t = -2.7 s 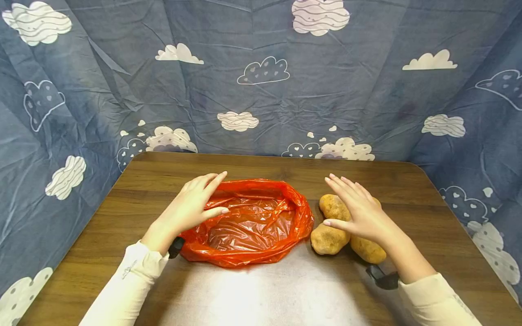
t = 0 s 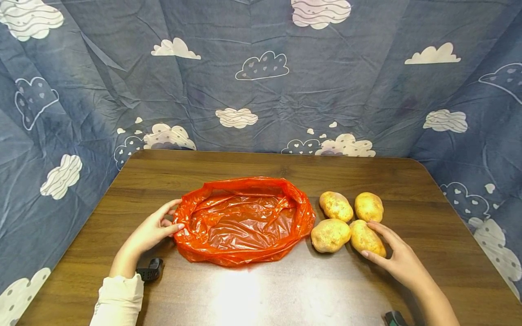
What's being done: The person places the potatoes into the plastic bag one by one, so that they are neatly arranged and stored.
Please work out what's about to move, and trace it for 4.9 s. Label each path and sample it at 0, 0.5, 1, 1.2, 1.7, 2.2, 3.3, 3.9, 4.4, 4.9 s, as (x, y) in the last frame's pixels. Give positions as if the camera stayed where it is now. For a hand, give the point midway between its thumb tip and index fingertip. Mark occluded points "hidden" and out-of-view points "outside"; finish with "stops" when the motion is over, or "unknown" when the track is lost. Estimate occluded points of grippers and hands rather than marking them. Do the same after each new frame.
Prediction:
yellow potato: (367, 239) (370, 238) (372, 234) (371, 230) (360, 216) (334, 206) (276, 201) (246, 201) (232, 203) (226, 204)
right hand: (370, 236) (374, 234) (379, 230) (378, 228) (367, 215) (342, 206) (282, 201) (251, 201) (237, 202) (232, 203)

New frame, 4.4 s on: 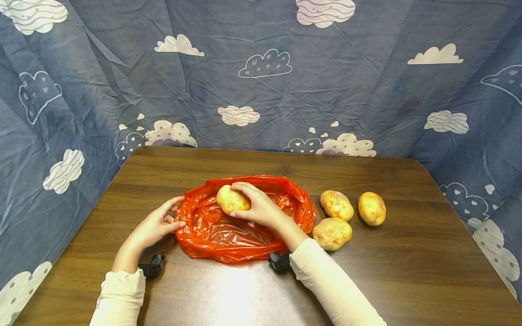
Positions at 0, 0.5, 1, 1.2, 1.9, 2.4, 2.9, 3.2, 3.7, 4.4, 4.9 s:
right hand: (238, 200) (233, 201) (232, 200) (231, 200) (235, 197) (245, 196) (262, 197) (276, 197) (301, 199) (331, 211) (343, 221)

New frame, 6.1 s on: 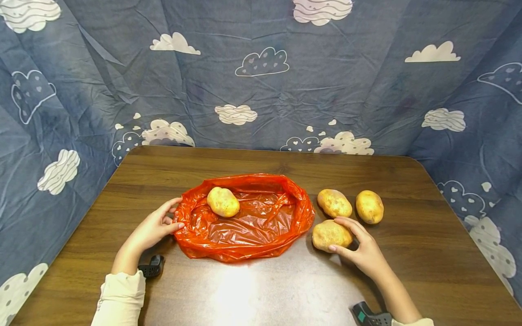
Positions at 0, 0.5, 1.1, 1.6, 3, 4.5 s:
yellow potato: (332, 236) (332, 234) (329, 229) (320, 220) (271, 195) (256, 194)
right hand: (339, 233) (340, 231) (339, 228) (328, 220) (279, 195) (266, 192)

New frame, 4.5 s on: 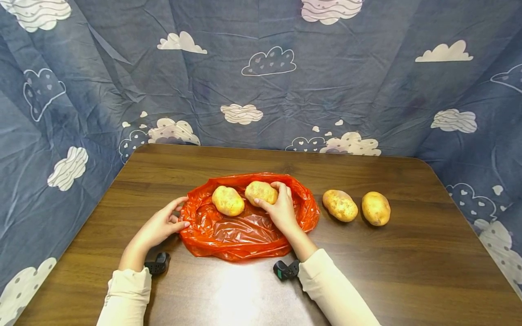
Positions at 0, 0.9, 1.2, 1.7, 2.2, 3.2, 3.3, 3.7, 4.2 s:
right hand: (271, 192) (279, 189) (288, 189) (315, 187) (349, 187) (387, 199) stops

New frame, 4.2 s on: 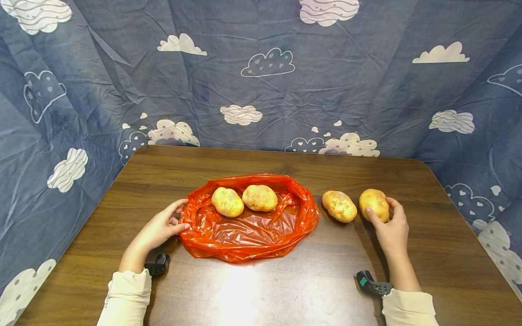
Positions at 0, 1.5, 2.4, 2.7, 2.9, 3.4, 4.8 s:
yellow potato: (374, 206) (351, 193) (313, 194) (300, 196) (292, 197) (270, 203) (233, 228)
right hand: (384, 202) (361, 195) (323, 197) (309, 199) (301, 201) (279, 207) (243, 227)

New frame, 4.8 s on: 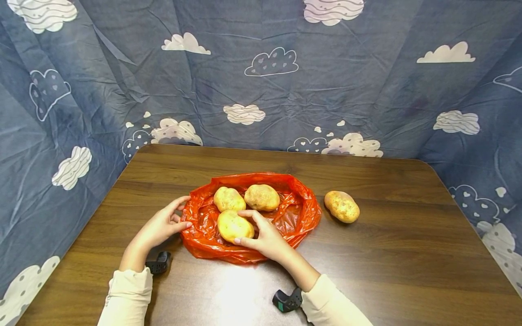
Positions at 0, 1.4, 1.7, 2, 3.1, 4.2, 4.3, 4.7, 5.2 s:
right hand: (245, 226) (253, 218) (261, 214) (273, 209) (319, 194) (351, 195) stops

